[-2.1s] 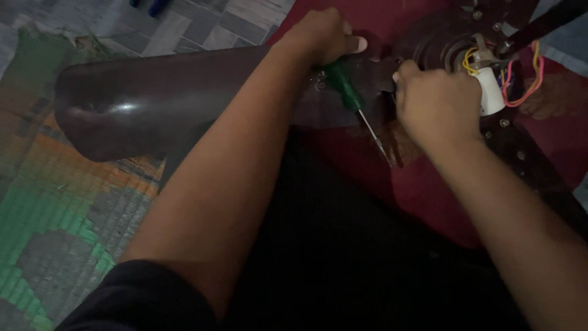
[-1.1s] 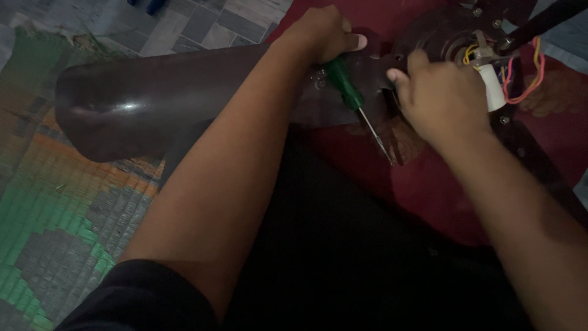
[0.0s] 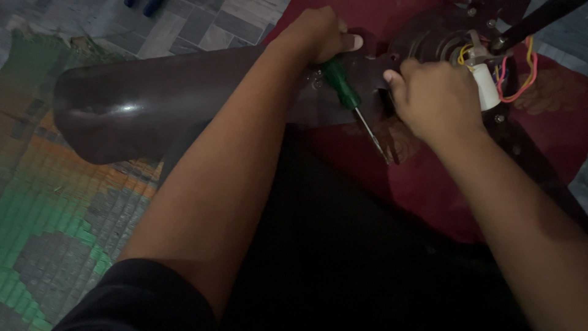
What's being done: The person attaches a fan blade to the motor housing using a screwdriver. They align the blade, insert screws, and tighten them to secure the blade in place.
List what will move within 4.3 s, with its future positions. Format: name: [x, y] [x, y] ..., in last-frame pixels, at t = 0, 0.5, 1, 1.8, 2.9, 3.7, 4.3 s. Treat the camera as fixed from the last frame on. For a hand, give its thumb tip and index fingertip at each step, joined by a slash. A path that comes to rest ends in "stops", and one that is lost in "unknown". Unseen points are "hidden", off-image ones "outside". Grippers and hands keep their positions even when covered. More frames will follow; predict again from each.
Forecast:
dark brown fan blade: [204, 97] [203, 99] [203, 99] [201, 100] [197, 102] stops
left hand: [358, 43]/[339, 42] [357, 44]/[339, 37] [356, 44]/[339, 35] [352, 46]/[336, 40] [351, 46]/[333, 45] [349, 50]/[328, 49] [346, 51]/[328, 50]
right hand: [389, 74]/[411, 86] [382, 76]/[408, 85] [388, 78]/[404, 83] [385, 82]/[404, 76] [382, 80]/[401, 81] [386, 78]/[394, 82] [387, 83]/[395, 81]

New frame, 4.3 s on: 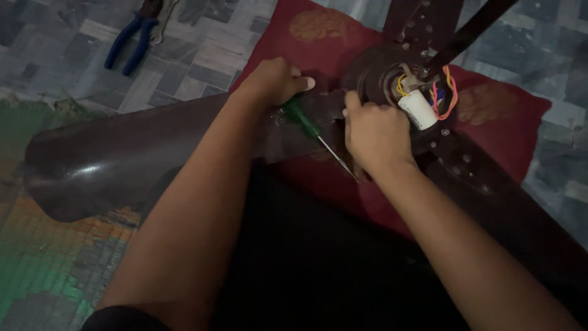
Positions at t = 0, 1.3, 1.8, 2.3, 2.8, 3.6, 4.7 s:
green-handled screwdriver: [316, 134] [316, 134] [317, 134] [338, 144] [363, 150] [374, 147] [370, 154]
small silver screw: hidden hidden hidden hidden hidden [342, 146] [345, 90]
left hand: [310, 85]/[296, 84] [312, 85]/[297, 83] [313, 85]/[298, 84] [306, 72]/[298, 76] [308, 73]/[298, 74] [334, 109]/[329, 99] [337, 96]/[336, 88]
right hand: [347, 111]/[355, 107] [358, 129]/[364, 112] [316, 146]/[331, 135] [328, 151]/[334, 150] [349, 148]/[343, 152] [375, 147]/[339, 121] [353, 152]/[351, 151]

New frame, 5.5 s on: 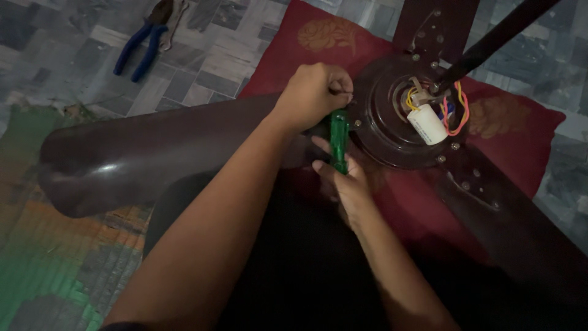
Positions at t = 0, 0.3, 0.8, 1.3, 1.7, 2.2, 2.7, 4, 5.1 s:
dark brown fan blade: [193, 146] [191, 136] [189, 140] [189, 140] [191, 134] stops
left hand: [346, 98]/[348, 90] [346, 97]/[346, 91] [345, 98]/[346, 90] [348, 101]/[349, 97] [348, 100]/[348, 98] [344, 100]/[350, 95] [347, 102]/[352, 98] [351, 103]/[359, 85] [351, 97]/[358, 92]
right hand: [312, 164]/[314, 140] [317, 168]/[318, 139] [319, 169]/[317, 141] [327, 172]/[315, 148] [321, 173]/[319, 172] [315, 166]/[301, 154] stops

